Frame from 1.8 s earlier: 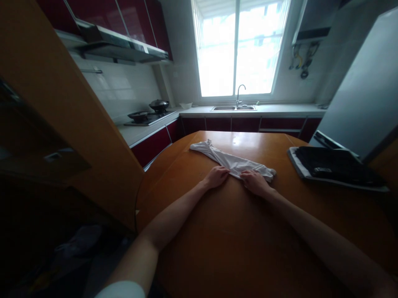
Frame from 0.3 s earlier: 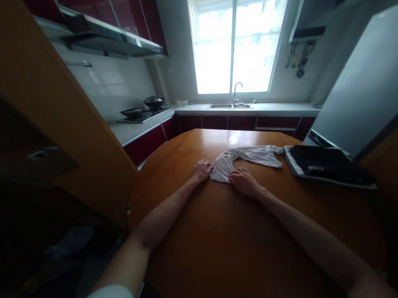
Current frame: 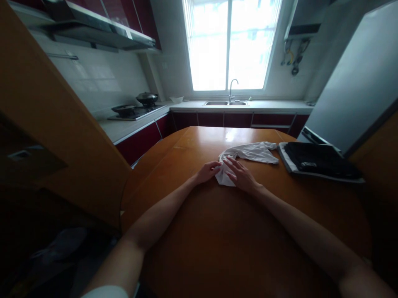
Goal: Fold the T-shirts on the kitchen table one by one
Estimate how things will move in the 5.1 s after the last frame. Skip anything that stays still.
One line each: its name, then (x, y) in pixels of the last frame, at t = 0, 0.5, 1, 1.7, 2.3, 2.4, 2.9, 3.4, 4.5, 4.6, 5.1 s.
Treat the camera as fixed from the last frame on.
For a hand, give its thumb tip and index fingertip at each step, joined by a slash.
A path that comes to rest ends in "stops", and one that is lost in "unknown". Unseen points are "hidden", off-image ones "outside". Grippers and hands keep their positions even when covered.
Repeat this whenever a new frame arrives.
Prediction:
white T-shirt: (244, 154) (242, 160) (246, 161) (248, 156) (241, 158) (239, 158) (232, 162) (232, 173) (221, 147) (221, 150) (222, 152)
left hand: (221, 169)/(222, 167) (213, 166)/(216, 161) (220, 167)/(218, 168) (232, 182)/(232, 174) (206, 162)/(207, 160) (202, 160)/(204, 157) (195, 171)/(191, 167) (182, 175)/(185, 175) (191, 160)/(190, 161) (188, 163)/(191, 161) (196, 169)/(194, 175)
right hand: (229, 173)/(224, 163) (258, 160)/(256, 157) (265, 159)/(262, 158) (260, 155)/(259, 162) (242, 171)/(240, 168) (243, 176)/(241, 168) (265, 162)/(261, 164) (278, 178)/(268, 176) (263, 155)/(260, 159) (264, 161)/(256, 160) (258, 169)/(253, 172)

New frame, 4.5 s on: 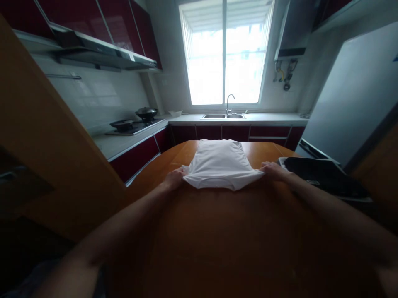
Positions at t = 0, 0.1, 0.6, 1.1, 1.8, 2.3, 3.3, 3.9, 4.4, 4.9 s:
white T-shirt: (221, 164) (221, 167) (222, 170) (223, 175) (223, 177) (223, 183) (219, 187) (222, 212) (221, 216) (220, 212)
left hand: (189, 178)/(189, 179) (186, 182)/(189, 179) (194, 190)/(193, 196) (202, 212)/(206, 206) (199, 193)/(203, 189) (181, 205)/(175, 192) (186, 201)/(188, 190) (176, 206)/(177, 191) (195, 163)/(192, 162) unknown
right hand: (265, 172)/(261, 176) (266, 178)/(257, 177) (261, 189)/(255, 191) (249, 212)/(239, 205) (249, 196)/(243, 195) (261, 211)/(262, 194) (275, 196)/(275, 186) (286, 209)/(283, 199) unknown

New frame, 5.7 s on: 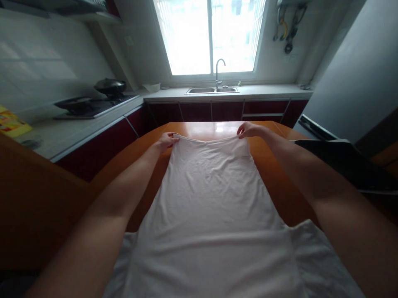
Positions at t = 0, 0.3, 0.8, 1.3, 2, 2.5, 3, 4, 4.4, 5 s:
white T-shirt: (211, 214) (212, 214) (212, 212) (212, 210) (213, 209) (216, 207) (214, 204) (216, 210) (219, 214) (215, 206)
left hand: (184, 139)/(179, 136) (183, 139)/(177, 136) (182, 138)/(178, 137) (177, 139)/(175, 138) (189, 145)/(186, 140) (197, 141)/(194, 135) (182, 201)/(182, 184) (214, 248)/(215, 217) (223, 269)/(223, 227) (194, 216)/(190, 197)
right hand: (237, 140)/(239, 135) (238, 131)/(244, 133) (238, 134)/(241, 131) (239, 132)/(241, 130) (232, 145)/(237, 139) (232, 138)/(236, 133) (248, 186)/(248, 172) (236, 243)/(232, 212) (232, 264)/(224, 227) (248, 217)/(251, 195)

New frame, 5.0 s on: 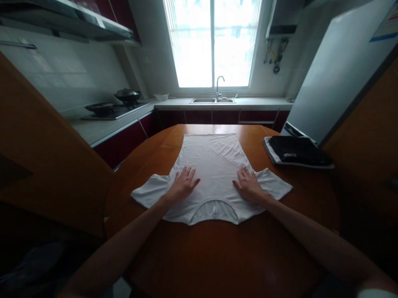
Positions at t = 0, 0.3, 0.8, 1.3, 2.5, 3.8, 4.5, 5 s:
left hand: (198, 179)/(195, 170) (201, 180)/(197, 170) (200, 182)/(198, 172) (201, 182)/(199, 172) (161, 167)/(159, 163) (195, 184)/(195, 174) (182, 174)/(184, 165) (148, 181)/(143, 182)
right hand: (234, 179)/(237, 168) (228, 160)/(232, 152) (221, 147)/(226, 142) (228, 142)/(234, 138) (224, 189)/(222, 178) (238, 164)/(242, 158) (233, 166)/(233, 158) (226, 176)/(224, 170)

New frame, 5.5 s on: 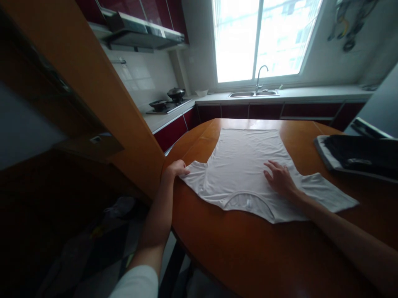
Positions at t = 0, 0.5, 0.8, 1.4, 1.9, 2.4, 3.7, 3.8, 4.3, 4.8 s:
left hand: (188, 173)/(184, 173) (191, 169)/(187, 169) (192, 166)/(191, 165) (220, 152)/(220, 150) (220, 164)/(219, 163) (220, 164)/(218, 163) (213, 161)/(211, 162) (217, 161)/(216, 161) (221, 163)/(221, 160) (229, 167)/(230, 160)
right hand: (265, 171)/(263, 164) (265, 171)/(263, 165) (265, 171)/(263, 166) (266, 172)/(263, 167) (235, 190)/(231, 188) (229, 190)/(223, 184) (229, 189)/(225, 188) stops

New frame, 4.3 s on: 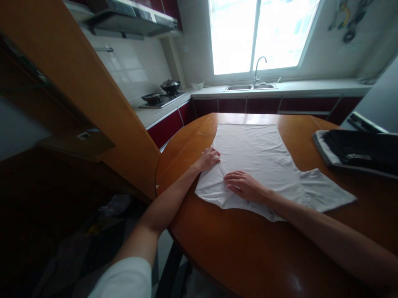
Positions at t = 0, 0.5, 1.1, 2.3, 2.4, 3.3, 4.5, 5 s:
white T-shirt: (251, 167) (250, 167) (249, 166) (245, 164) (245, 163) (246, 164) (245, 163) (245, 161)
left hand: (219, 160)/(219, 157) (227, 164)/(227, 157) (229, 164)/(227, 155) (236, 167)/(235, 158) (235, 167)/(234, 158) (236, 168)/(236, 159) (265, 181)/(268, 182) (262, 175)/(263, 179)
right hand: (228, 187)/(222, 186) (227, 189)/(223, 186) (234, 174)/(231, 179) (325, 183)/(332, 183) (327, 185)/(333, 184) (313, 164)/(308, 163) (284, 154)/(282, 161) (284, 155)/(282, 163)

